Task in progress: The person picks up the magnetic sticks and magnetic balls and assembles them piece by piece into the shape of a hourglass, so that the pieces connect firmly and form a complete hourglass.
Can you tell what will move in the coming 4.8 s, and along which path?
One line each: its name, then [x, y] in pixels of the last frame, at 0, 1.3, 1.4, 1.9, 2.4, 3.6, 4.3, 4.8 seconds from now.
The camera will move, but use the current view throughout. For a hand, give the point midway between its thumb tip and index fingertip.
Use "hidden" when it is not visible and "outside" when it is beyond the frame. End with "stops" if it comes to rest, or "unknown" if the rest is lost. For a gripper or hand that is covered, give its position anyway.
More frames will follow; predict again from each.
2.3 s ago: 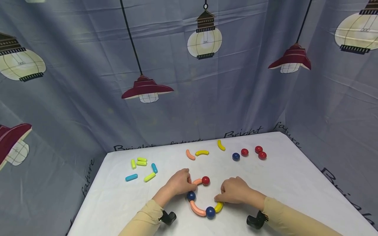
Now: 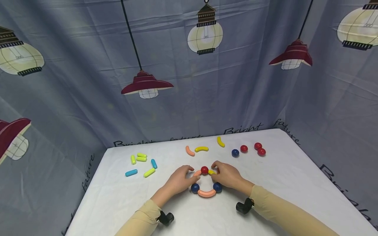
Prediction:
blue straight magnetic stick: [154, 164] [154, 164] [154, 164] [154, 164] [154, 164] [162, 170] stops
left hand: [200, 175] [194, 173] [189, 171] [154, 171] [152, 175] [161, 174] [156, 172] [149, 180]
right hand: [216, 173] [222, 180] stops

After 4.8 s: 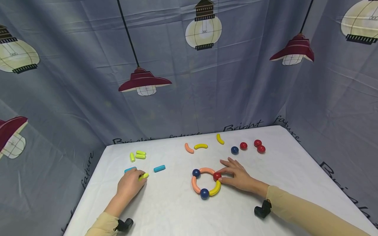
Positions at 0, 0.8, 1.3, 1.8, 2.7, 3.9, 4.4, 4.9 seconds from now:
lime green straight magnetic stick: [144, 176] [185, 165] [194, 165] [195, 167] [197, 161] [220, 169] stops
left hand: [148, 178] [189, 167] [199, 166] [200, 170] [199, 181] [198, 169] [164, 167] [166, 170]

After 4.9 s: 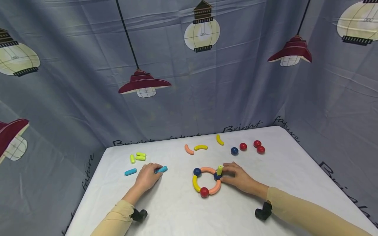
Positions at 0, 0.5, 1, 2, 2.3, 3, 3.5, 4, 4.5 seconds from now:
blue straight magnetic stick: [162, 170] [185, 166] [195, 164] stops
blue straight magnetic stick: [131, 172] [131, 172] [131, 172] [131, 172] [131, 172] [130, 171] [133, 173] [159, 171] [188, 179]
left hand: [166, 171] [188, 168] [198, 166] [197, 173] [178, 169] [133, 172] [137, 174] [163, 173] [192, 180]

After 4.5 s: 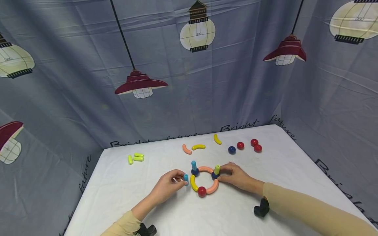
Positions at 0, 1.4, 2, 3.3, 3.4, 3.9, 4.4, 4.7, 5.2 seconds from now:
ring of curved magnetic sticks and balls: [204, 180] [205, 181] [200, 177] [194, 175] stops
lime green straight magnetic stick: [217, 169] [217, 169] [214, 171] [206, 174] stops
blue straight magnetic stick: [194, 165] [194, 165] [194, 159] [194, 156] stops
blue straight magnetic stick: [185, 178] [201, 185] [192, 179] [182, 171] stops
red magnetic ball: [258, 148] [258, 148] [258, 148] [258, 148] [258, 148] [258, 145] [222, 144] [205, 150] [186, 160]
left hand: [190, 180] [205, 192] [197, 187] [189, 177] [189, 177] [189, 175] [186, 170] stops
right hand: [221, 175] [221, 175] [232, 162] [263, 149] [263, 149] [262, 145] [226, 145] [208, 151] [190, 160]

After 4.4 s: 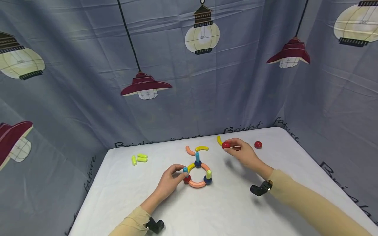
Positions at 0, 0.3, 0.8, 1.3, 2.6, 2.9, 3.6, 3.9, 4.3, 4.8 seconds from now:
red magnetic ball: [226, 146] [209, 152] [190, 160] [186, 163] [186, 165] [186, 165] [191, 166] [195, 167] stops
right hand: [230, 146] [211, 152] [193, 161] [189, 164] [214, 171] [212, 175] [204, 173] [204, 173] [204, 173] [209, 164]

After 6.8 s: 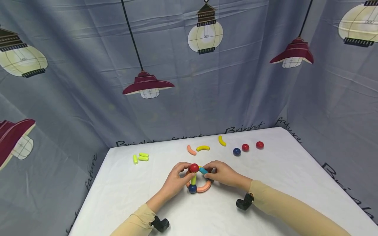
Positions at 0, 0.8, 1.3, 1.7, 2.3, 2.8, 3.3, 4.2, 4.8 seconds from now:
ring of curved magnetic sticks and balls: [198, 180] [198, 180] [198, 180] [198, 180] [198, 179] [201, 178] [208, 177] stops
lime green straight magnetic stick: [194, 179] [195, 179] [195, 179] [195, 179] [195, 178] [196, 177] [204, 176] stops
blue straight magnetic stick: [203, 171] [204, 172] [204, 172] [204, 172] [204, 173] [207, 173] [214, 171] stops
red magnetic ball: [194, 168] [197, 168] [197, 168] [196, 168] [197, 168] [199, 167] [207, 166] stops
left hand: [198, 171] [200, 171] [200, 171] [200, 171] [199, 173] [200, 173] [173, 163] [136, 161] [133, 162]
right hand: [207, 174] [206, 174] [206, 174] [206, 174] [210, 176] [214, 178] [223, 176] [224, 178] [225, 179]

